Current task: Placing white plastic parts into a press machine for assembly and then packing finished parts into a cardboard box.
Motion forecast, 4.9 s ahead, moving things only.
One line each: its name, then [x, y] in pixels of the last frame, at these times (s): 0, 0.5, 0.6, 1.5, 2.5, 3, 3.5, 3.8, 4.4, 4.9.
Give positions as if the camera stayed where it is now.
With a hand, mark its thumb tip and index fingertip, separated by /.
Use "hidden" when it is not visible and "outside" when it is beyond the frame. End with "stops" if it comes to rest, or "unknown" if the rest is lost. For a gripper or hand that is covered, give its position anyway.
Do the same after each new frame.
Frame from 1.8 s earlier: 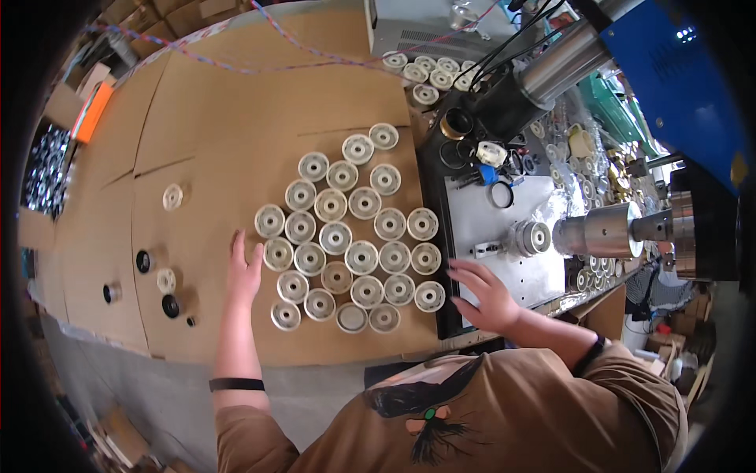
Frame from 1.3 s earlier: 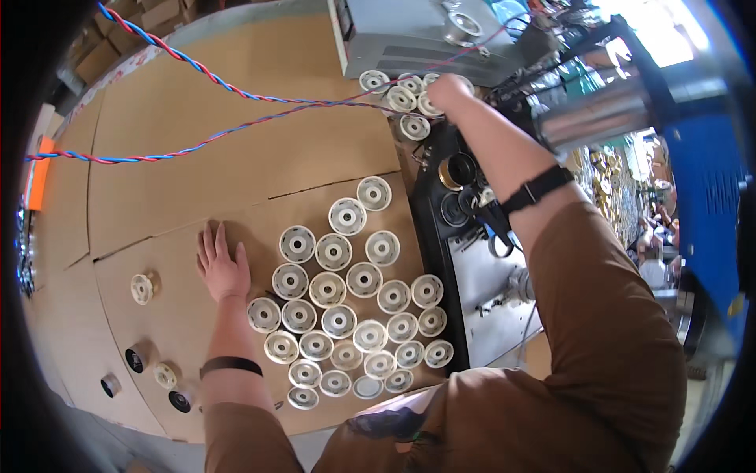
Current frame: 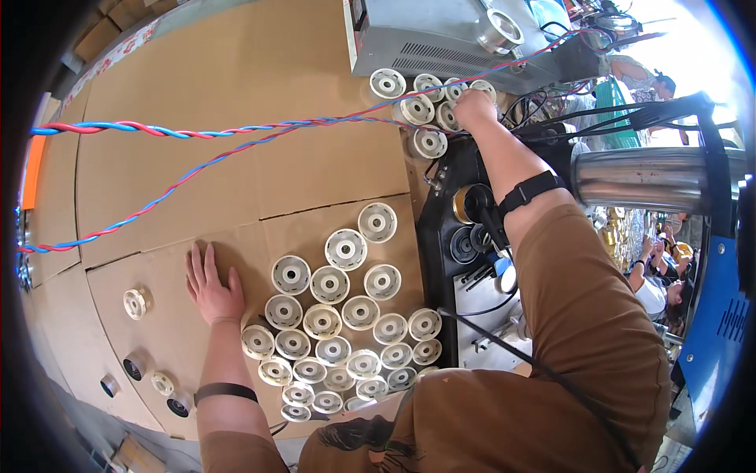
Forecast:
bunch of round white plastic parts: [465, 104] [475, 100] [477, 97] [408, 232] [356, 346] [355, 340] [359, 350] stops
trio of round white plastic parts: [410, 93] [410, 93] [410, 93] [410, 93] [410, 93] [410, 93] [410, 93] [410, 93] [402, 93] [375, 116]
right hand: [460, 106]/[464, 100] [478, 99]/[480, 98] [481, 95]/[481, 94] [428, 262]/[423, 261] [351, 328]/[325, 324] [339, 315]/[335, 309] [468, 96]/[471, 87] [429, 110]/[421, 95] [411, 103]/[399, 84] [380, 123]/[371, 117]

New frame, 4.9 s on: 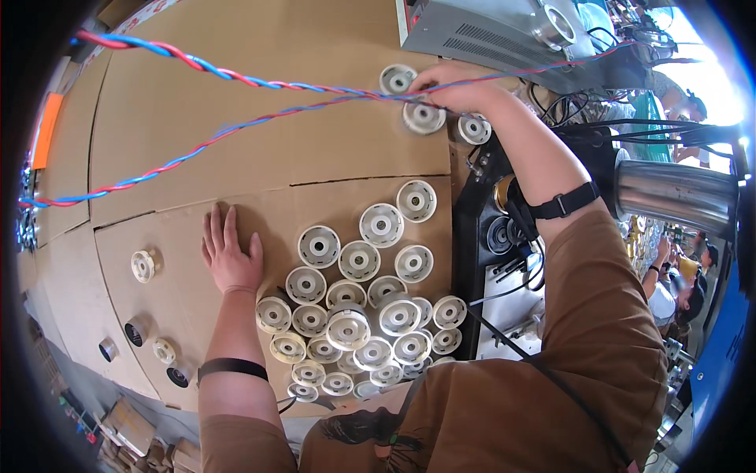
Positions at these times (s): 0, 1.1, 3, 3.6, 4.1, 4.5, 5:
trio of round white plastic parts: [421, 95] [409, 116] [378, 123] [389, 217] [395, 244] [395, 244] hidden
left hand: [251, 236]/[230, 207] [251, 236]/[231, 207] [256, 233]/[234, 203] [249, 211]/[228, 185] [248, 410]/[237, 396] [423, 396]/[418, 388] [460, 379]/[457, 377]
right hand: [425, 102]/[415, 95] [473, 149]/[478, 142] [335, 145]/[354, 105] [355, 245]/[359, 206] [424, 326]/[437, 290] [501, 393]/[498, 389] [511, 367]/[507, 365]

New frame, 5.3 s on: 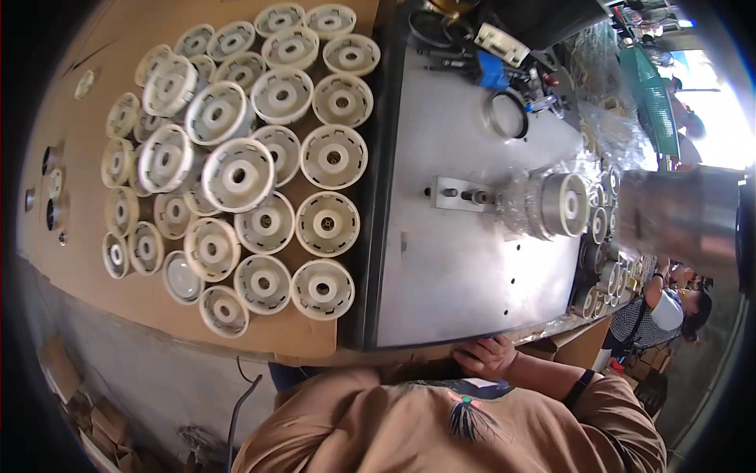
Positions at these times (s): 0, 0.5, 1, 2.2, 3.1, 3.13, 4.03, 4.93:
bunch of silver-rimmed white parts: hidden hidden hidden [589, 233] [589, 240] [589, 240] [513, 334] hidden
left hand: [399, 378]/[396, 375] [293, 339]/[289, 323] [358, 350]/[357, 340] [443, 337]/[450, 335] [585, 269]/[606, 230] [583, 270]/[604, 230] [528, 317]/[559, 306] [564, 307]/[582, 292]
right hand: [467, 362]/[454, 355] [488, 351]/[487, 339] [523, 354]/[537, 348] [558, 349]/[566, 340] [606, 276]/[603, 261] [606, 276]/[602, 262] [520, 347]/[519, 337] [604, 315]/[613, 312]

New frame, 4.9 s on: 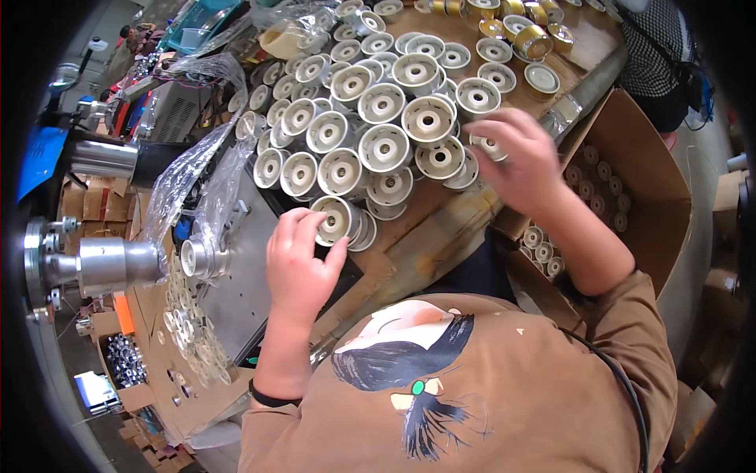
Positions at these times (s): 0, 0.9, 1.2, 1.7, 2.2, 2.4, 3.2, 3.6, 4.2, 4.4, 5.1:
bunch of silver-rimmed white parts: [413, 128] [404, 120] [406, 123] [412, 125] [386, 150] [382, 153] [563, 210] [547, 209] hidden hidden hidden
silver-rimmed white part: [332, 221] [332, 221] [332, 221] [332, 221] [333, 217] [333, 220] [374, 243] [380, 231] [455, 217] [497, 157] [480, 143]
left hand: [342, 243]/[323, 217] [349, 243]/[337, 220] [349, 243]/[338, 220] [350, 241]/[339, 220] [349, 242]/[343, 236] [348, 245]/[341, 239] [359, 275]/[362, 268] [366, 270]/[370, 257] [430, 253]/[439, 243] [474, 187]/[476, 180] [407, 265]/[409, 243]
right hand: [474, 149]/[475, 130] [418, 133]/[406, 124] [427, 131]/[415, 122] [432, 136]/[417, 127] [404, 162]/[369, 152] [398, 169]/[366, 161] [563, 220]/[558, 213] [541, 215]/[538, 205] [474, 137]/[461, 106] [508, 126]/[496, 102] [484, 136]/[450, 145]

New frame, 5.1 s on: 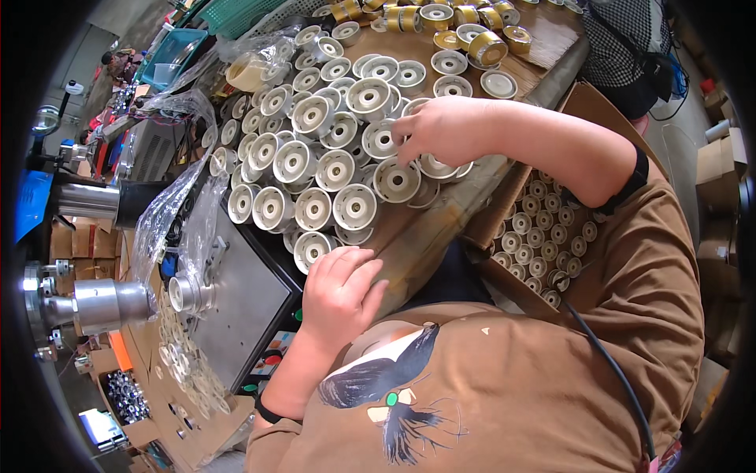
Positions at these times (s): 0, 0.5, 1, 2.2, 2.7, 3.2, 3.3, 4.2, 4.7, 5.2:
silver-rimmed white part: [439, 160] [494, 188] [555, 200] hidden hidden hidden hidden hidden hidden hidden
bunch of silver-rimmed white parts: [395, 157] [444, 154] [552, 175] hidden hidden hidden hidden hidden hidden hidden
bunch of silver-rimmed white parts: hidden hidden hidden [363, 164] [358, 181] [358, 182] [358, 182] [379, 183] [564, 237] [567, 205]
left hand: [379, 285]/[378, 265] [368, 291]/[371, 276] [331, 296]/[332, 281] [315, 270]/[304, 251] [325, 227]/[319, 220] [339, 220]/[324, 217] [339, 220]/[323, 217] [321, 223]/[310, 226] [335, 285]/[332, 280] [331, 288]/[331, 277]
right hand: [444, 151]/[412, 164] [484, 169]/[463, 171] [560, 196]/[553, 190] [397, 154]/[390, 146] [372, 189]/[349, 182] [377, 183]/[346, 180] [379, 183]/[346, 184] [402, 195]/[380, 195] [565, 244]/[563, 232] [562, 207]/[564, 198]

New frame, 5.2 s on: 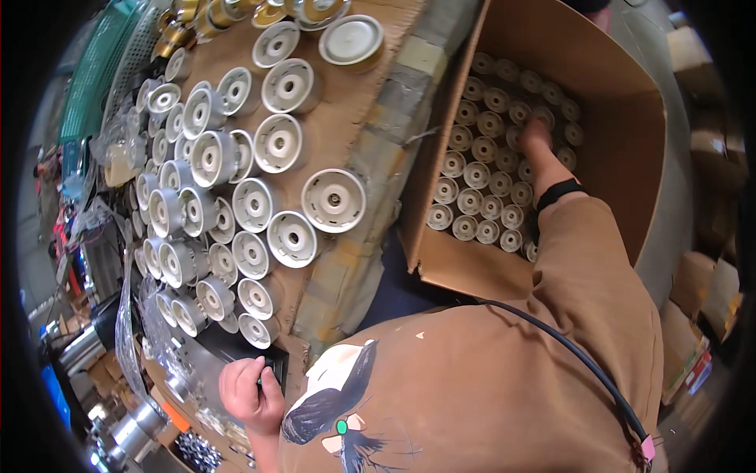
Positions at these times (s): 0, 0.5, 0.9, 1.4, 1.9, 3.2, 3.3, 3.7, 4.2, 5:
bunch of silver-rimmed white parts: hidden [176, 259] [176, 266] [209, 262] [254, 242] [521, 206] [518, 201] hidden hidden hidden
bunch of silver-rimmed white parts: hidden hidden hidden hidden hidden [297, 187] [297, 187] [297, 187] [297, 190] [525, 193]
left hand: [265, 368]/[258, 361] [234, 355]/[219, 349] [185, 307]/[170, 300] [219, 303]/[212, 297] [240, 272]/[223, 260] [280, 371]/[271, 362] [281, 368]/[271, 360] [283, 298]/[269, 280] [283, 206]/[274, 202] [269, 366]/[260, 354]
right hand: [525, 131]/[526, 120] [537, 73]/[541, 55] [172, 254]/[156, 265] [218, 250]/[207, 255] [280, 225]/[259, 244] [510, 221]/[499, 216] [508, 209]/[498, 201] [340, 160]/[290, 180] [330, 180]/[299, 200] [537, 204]/[522, 197]

